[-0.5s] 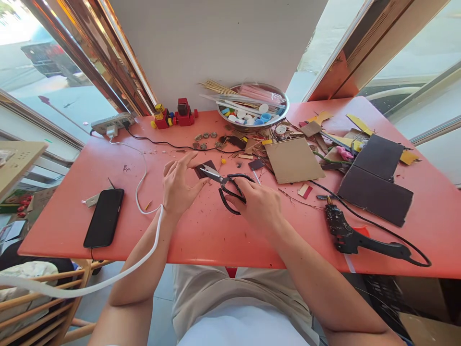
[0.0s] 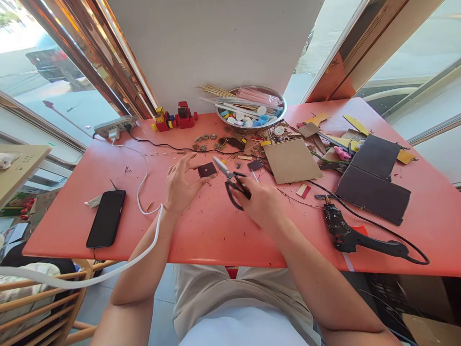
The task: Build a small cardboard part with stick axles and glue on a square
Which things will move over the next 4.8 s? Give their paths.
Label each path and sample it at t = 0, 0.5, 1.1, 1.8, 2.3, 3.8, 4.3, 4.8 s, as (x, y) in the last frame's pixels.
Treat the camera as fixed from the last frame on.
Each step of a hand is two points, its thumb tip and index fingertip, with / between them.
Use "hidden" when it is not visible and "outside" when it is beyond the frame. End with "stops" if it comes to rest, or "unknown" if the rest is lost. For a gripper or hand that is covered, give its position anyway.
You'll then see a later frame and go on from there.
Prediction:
small cardboard part with dark square and stick axles: (206, 170) (198, 161) (196, 159) (201, 162) stops
black-handled scissors: (233, 183) (260, 170) stops
black hot glue gun: (346, 235) (346, 235) (346, 235) (349, 234) (430, 175) (261, 178) stops
left hand: (210, 176)/(195, 154) (202, 165)/(187, 152) (198, 161)/(184, 151) (203, 168)/(189, 152) (197, 166)/(199, 161) (197, 168)/(195, 168) (197, 168)/(193, 169) (198, 170)/(193, 172)
right hand: (229, 186)/(229, 181) (264, 172)/(258, 170) (248, 213)/(258, 208) (357, 239)/(342, 219) (398, 186)/(352, 181) (242, 186)/(247, 196) (240, 188)/(247, 194) (243, 185)/(247, 195)

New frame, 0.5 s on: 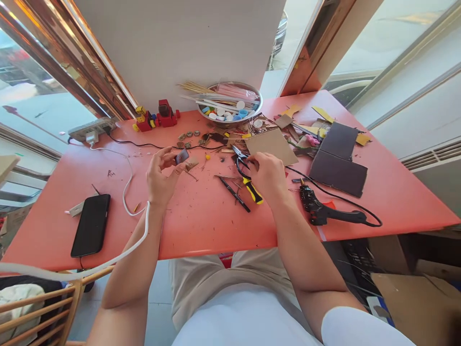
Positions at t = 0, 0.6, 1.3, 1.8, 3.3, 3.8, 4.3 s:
black hot glue gun: (321, 210) (321, 210) (322, 211) (367, 149) (239, 166) (237, 167) (242, 167)
left hand: (187, 162)/(171, 150) (183, 158)/(168, 149) (187, 164)/(173, 150) (181, 162)/(183, 158) (182, 164)/(180, 165) (182, 165)/(178, 166) (183, 166)/(179, 169)
right hand: (246, 164)/(241, 162) (232, 200)/(241, 195) (330, 215)/(317, 199) (345, 159)/(316, 161) (223, 175)/(230, 186) (221, 177)/(230, 184) (225, 175)/(231, 185)

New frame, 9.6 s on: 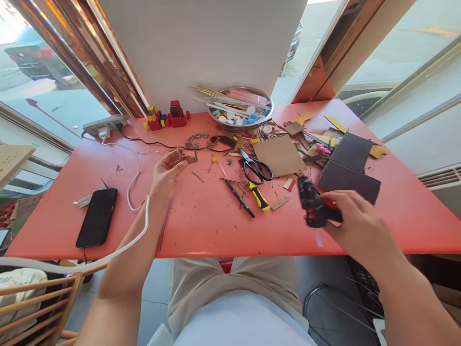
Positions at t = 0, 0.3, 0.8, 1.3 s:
black hot glue gun: hidden (309, 220) (303, 194) (298, 191)

